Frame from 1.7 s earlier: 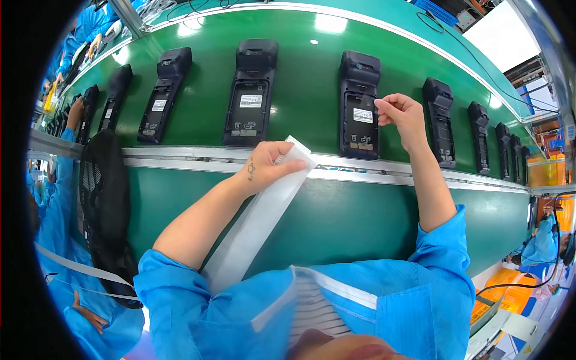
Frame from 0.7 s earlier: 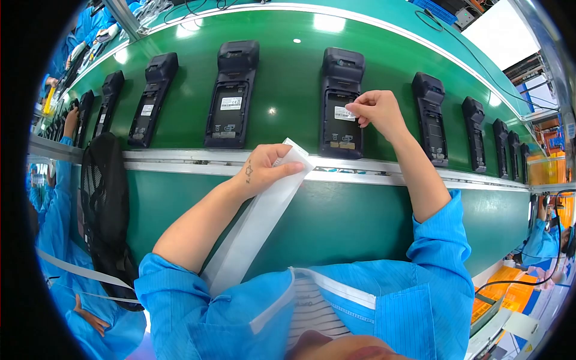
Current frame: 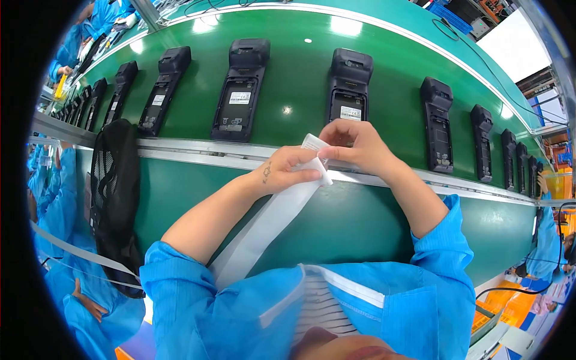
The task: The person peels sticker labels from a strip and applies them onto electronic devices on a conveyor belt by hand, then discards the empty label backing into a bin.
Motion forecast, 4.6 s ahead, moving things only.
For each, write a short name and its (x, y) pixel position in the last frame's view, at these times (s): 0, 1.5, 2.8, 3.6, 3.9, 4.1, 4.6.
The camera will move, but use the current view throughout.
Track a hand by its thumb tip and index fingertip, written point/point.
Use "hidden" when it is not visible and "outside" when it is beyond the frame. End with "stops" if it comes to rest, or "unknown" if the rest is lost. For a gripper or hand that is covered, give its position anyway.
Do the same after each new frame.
long white label backing strip: (268, 219) (321, 214) (343, 217) (365, 219) (353, 226) (363, 224) (376, 223)
white barcode label: (314, 142) (359, 143) (447, 136) (443, 136) (459, 137) stops
left hand: (319, 178)/(323, 178) (350, 170)/(349, 169) (374, 175)/(373, 173) (395, 172)/(395, 168) (396, 169)/(392, 173) (399, 163)/(394, 171) (413, 173)/(407, 173)
right hand: (322, 154)/(325, 145) (358, 142)/(359, 140) (448, 128)/(449, 131) (448, 132)/(460, 134) (416, 163)/(417, 156) (412, 170)/(412, 165) (456, 128)/(454, 129)

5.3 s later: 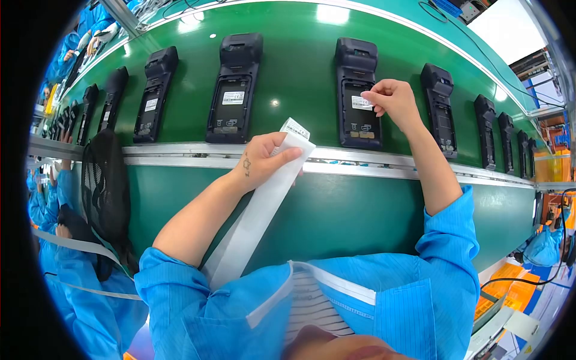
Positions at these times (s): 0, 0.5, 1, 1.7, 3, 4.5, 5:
long white label backing strip: (255, 211) (268, 212) (279, 217) (297, 213) (345, 217) (387, 212) (411, 210)
white barcode label: hidden hidden (329, 132) (363, 118) (389, 115) (480, 98) (474, 102)
left hand: (302, 150)/(302, 153) (315, 152)/(314, 154) (325, 166)/(333, 167) (357, 167)/(354, 161) (409, 156)/(402, 149) (422, 141)/(416, 139) (441, 139)/(434, 140)
right hand: (365, 94)/(371, 97) (365, 95)/(371, 97) (340, 129)/(346, 121) (369, 122)/(372, 119) (407, 115)/(408, 115) (484, 93)/(482, 96) (477, 95)/(476, 98)

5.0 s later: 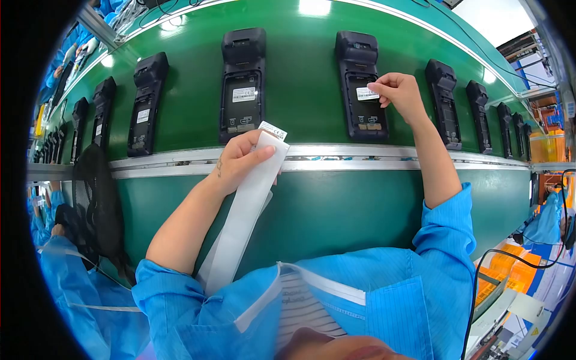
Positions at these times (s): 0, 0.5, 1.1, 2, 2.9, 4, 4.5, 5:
long white label backing strip: (242, 213) (255, 212) (265, 214) (288, 214) (309, 211) (332, 211) (346, 215) (355, 215)
white barcode label: hidden hidden hidden hidden hidden hidden (374, 135) (386, 134)
left hand: (273, 150)/(277, 149) (285, 145)/(290, 148) (300, 146)/(307, 152) (327, 153)/(327, 148) (348, 154)/(347, 152) (371, 151)/(367, 151) (383, 162)/(385, 162) (392, 164)/(390, 159)
right hand: (371, 85)/(374, 87) (371, 84)/(375, 87) (355, 91)/(365, 93) (345, 126)/(345, 124) (371, 83)/(374, 86) (370, 86)/(373, 88) (384, 141)/(382, 135) (393, 139)/(392, 132)

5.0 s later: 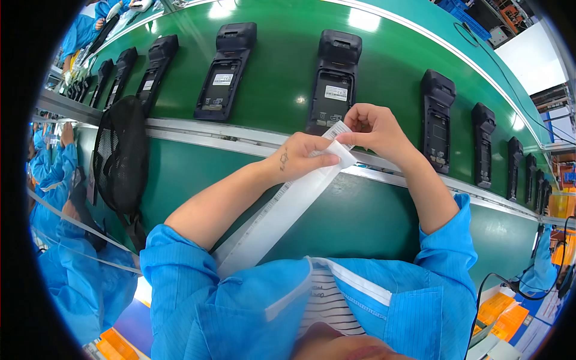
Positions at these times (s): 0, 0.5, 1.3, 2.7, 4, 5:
long white label backing strip: (284, 205) (295, 212) (319, 208) (346, 211) (371, 217) (389, 220)
white barcode label: (337, 130) (350, 142) (361, 129) (442, 132) (447, 132) (447, 132)
left hand: (336, 162)/(340, 159) (351, 173)/(355, 167) (361, 157)/(362, 153) (388, 161)/(387, 157) (414, 176)/(411, 170) (429, 178)/(424, 173)
right hand: (340, 136)/(346, 130) (350, 150)/(352, 145) (371, 134)/(370, 131) (445, 127)/(445, 128) (432, 151)/(434, 151) (444, 126)/(445, 129)

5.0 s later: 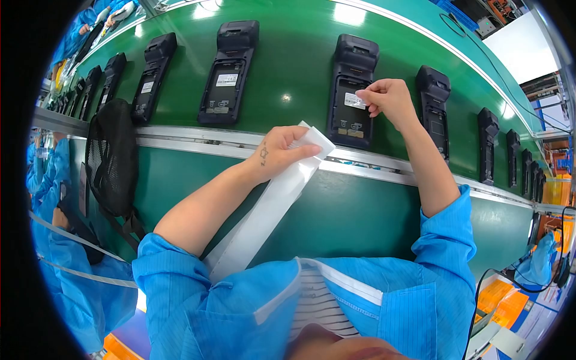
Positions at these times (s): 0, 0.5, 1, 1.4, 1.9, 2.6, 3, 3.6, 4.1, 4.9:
long white label backing strip: (268, 202) (282, 225) (291, 227) (298, 233) (308, 238) (331, 226) (347, 229) (361, 229) (375, 228) (384, 234)
white barcode label: hidden hidden (355, 131) (373, 140) (377, 145) (378, 132) (399, 122) (451, 127) (448, 128) (453, 131)
left hand: (319, 151)/(320, 147) (340, 166)/(341, 152) (353, 184)/(358, 173) (370, 183)/(371, 171) (377, 186)/(380, 176) (387, 168)/(387, 160) (398, 175)/(396, 167) (404, 178)/(406, 171) (420, 173)/(416, 168) (430, 170)/(420, 174)
right hand: (359, 92)/(364, 96) (368, 98)/(386, 98) (365, 138)/(367, 138) (374, 148)/(381, 147) (377, 150)/(376, 148) (394, 142)/(392, 141) (416, 130)/(415, 126) (458, 121)/(458, 124) (456, 121)/(457, 124) (442, 176)/(440, 171)

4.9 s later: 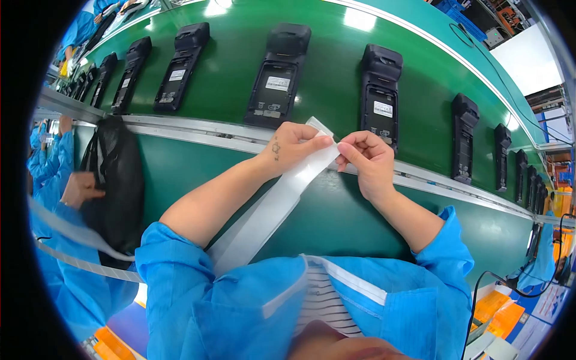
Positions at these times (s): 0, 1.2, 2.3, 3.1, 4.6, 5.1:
long white label backing strip: (275, 202) (305, 204) (329, 221) (349, 222) (384, 226) (393, 225)
white barcode label: hidden hidden (386, 141) (393, 150) (431, 147) (469, 147)
left hand: (329, 141)/(327, 149) (358, 159)/(356, 155) (382, 179)/(382, 176) (394, 181)/(395, 176) (412, 192)/(413, 188) (423, 192)/(422, 188)
right hand: (343, 146)/(344, 143) (388, 100)/(392, 105) (387, 146)/(387, 145) (399, 157)/(399, 157) (440, 151)/(441, 148) (473, 142)/(472, 145)

